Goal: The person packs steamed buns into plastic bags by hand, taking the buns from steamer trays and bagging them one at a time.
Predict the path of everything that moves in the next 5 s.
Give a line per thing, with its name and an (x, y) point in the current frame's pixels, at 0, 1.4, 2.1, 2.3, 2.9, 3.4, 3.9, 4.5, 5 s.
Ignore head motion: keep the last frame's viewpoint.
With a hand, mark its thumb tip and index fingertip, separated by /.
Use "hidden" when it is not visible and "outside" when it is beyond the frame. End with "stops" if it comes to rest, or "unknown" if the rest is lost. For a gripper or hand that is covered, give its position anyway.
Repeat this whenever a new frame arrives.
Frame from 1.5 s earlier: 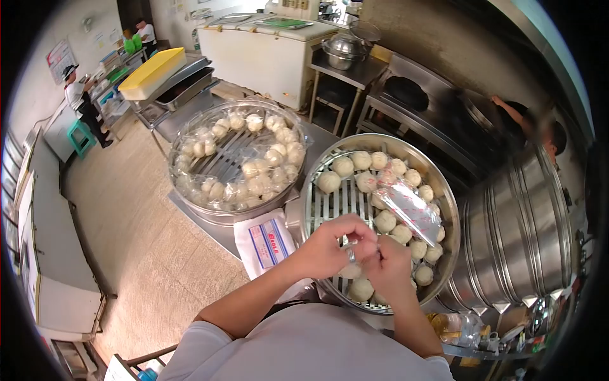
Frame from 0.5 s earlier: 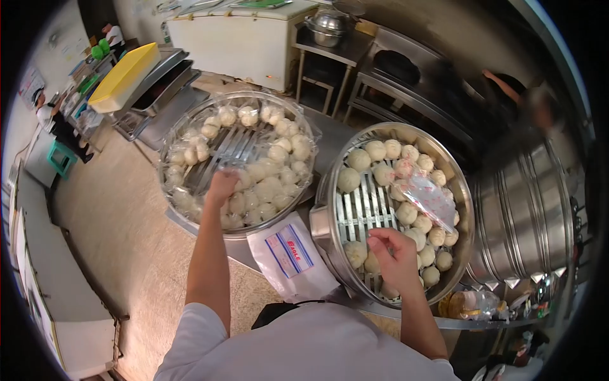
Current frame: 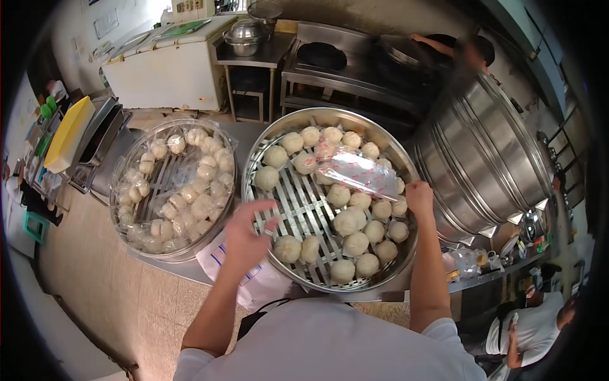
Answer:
clear plastic bag: hidden (387, 178) (359, 200) (365, 201) (341, 206) (328, 206) (320, 205) (321, 208) (281, 220)
left hand: (274, 222)/(271, 204) (350, 237)/(347, 227) (340, 212)/(337, 210) (357, 218)/(352, 209) (324, 204)/(317, 202) (307, 204)/(312, 206) (295, 201)/(291, 204) (303, 201)/(300, 207) (276, 224)/(268, 230)
right hand: (405, 184)/(408, 187) (426, 180)/(421, 187) (369, 213)/(368, 212) (363, 221)/(365, 219) (383, 225)/(393, 206) (358, 239)/(370, 212) (392, 214)/(392, 211) (394, 218)/(402, 207) (366, 206)/(366, 200)

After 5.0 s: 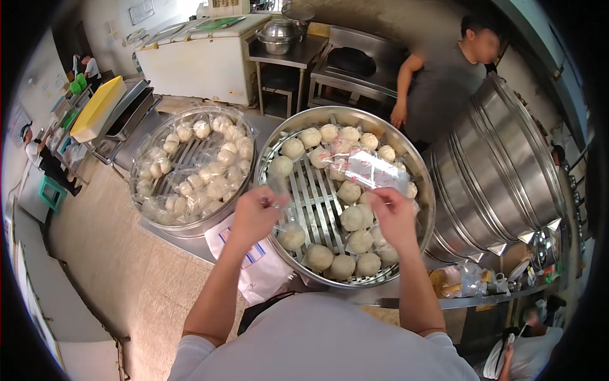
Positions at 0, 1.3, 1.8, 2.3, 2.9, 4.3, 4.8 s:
clear plastic bag: (285, 202) (248, 158) (247, 162) (251, 158) (312, 172) (343, 197) (339, 197)
white steamed bun: (281, 167) (288, 185) (289, 187) (296, 199) (374, 210) (356, 203) (351, 201)
white steamed bun: (293, 148) (293, 148) (293, 149) (289, 194) (378, 205) (356, 195) (351, 194)
left hand: (280, 205)/(272, 209) (237, 170)/(268, 166) (235, 172)/(267, 173) (241, 169)/(268, 163) (309, 184)/(308, 189) (342, 219)/(339, 217) (343, 214)/(339, 209)
right hand: (369, 199)/(370, 194) (294, 196)/(297, 183) (288, 160)/(295, 141) (291, 212)/(289, 179) (378, 202)/(368, 186) (363, 190)/(358, 185) (340, 202)/(356, 179)

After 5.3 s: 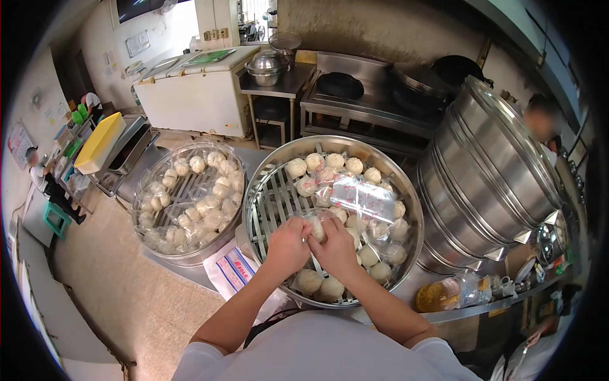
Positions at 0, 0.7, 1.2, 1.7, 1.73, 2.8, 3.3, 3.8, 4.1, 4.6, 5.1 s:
clear plastic bag: (317, 227) (314, 244) (306, 254) (187, 221) (179, 218) (188, 220) stops
clear plastic bag: (385, 240) (385, 240) (385, 240) (385, 240) (385, 240) (384, 239) (366, 274) (342, 258) (354, 253) (320, 209) (281, 203)
white steamed bun: (315, 231) (302, 243) (277, 260) (166, 222) (159, 220) hidden hidden hidden hidden hidden hidden
white steamed bun: (322, 223) (305, 236) (222, 226) (162, 214) (158, 212) hidden hidden hidden hidden hidden hidden
left hand: (304, 232)/(305, 228) (312, 267)/(316, 261) (274, 252)/(281, 244) (186, 222)/(176, 208) (176, 219)/(168, 207) (232, 223)/(232, 213) (361, 268)/(363, 251) (334, 241)/(328, 238) (361, 263)/(356, 255) (290, 211)/(284, 219) (275, 212)/(294, 218)
right hand: (310, 237)/(322, 214) (315, 252)/(320, 225) (289, 247)/(292, 236) (202, 237)/(198, 222) (205, 239)/(201, 224) (370, 255)/(380, 247) (373, 249)/(361, 251) (373, 245)/(370, 254) (368, 228)/(361, 237) (351, 214)/(344, 206) (331, 251)/(345, 233)

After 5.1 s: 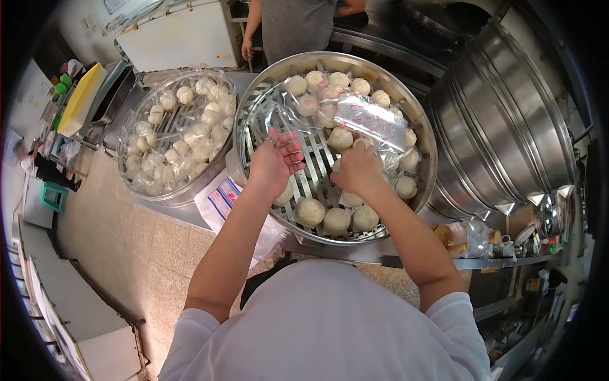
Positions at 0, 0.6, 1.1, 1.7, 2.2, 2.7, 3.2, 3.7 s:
clear plastic bag: (278, 122) (301, 149) (294, 147) (317, 137) (335, 154) (350, 155) (349, 149) (332, 154)
white steamed bun: (340, 170) (325, 184) (319, 185) (383, 173) (353, 176) (349, 160) (344, 150) (332, 156)
white steamed bun: (360, 152) (331, 166) (324, 175) (365, 169) (339, 181) (345, 170) (355, 148) (336, 161)
left hand: (271, 131)/(294, 137) (309, 161)/(332, 151) (305, 153)/(329, 148) (303, 140)/(293, 135) (322, 151)/(325, 155) (344, 181)/(345, 177) (323, 179)/(330, 177) (330, 163)/(325, 154)
right hand: (337, 177)/(352, 158) (323, 202)/(347, 147) (331, 218)/(355, 169) (397, 160)/(373, 149) (357, 157)/(341, 145) (359, 149)/(349, 138) (358, 137)/(350, 133) (320, 163)/(337, 135)

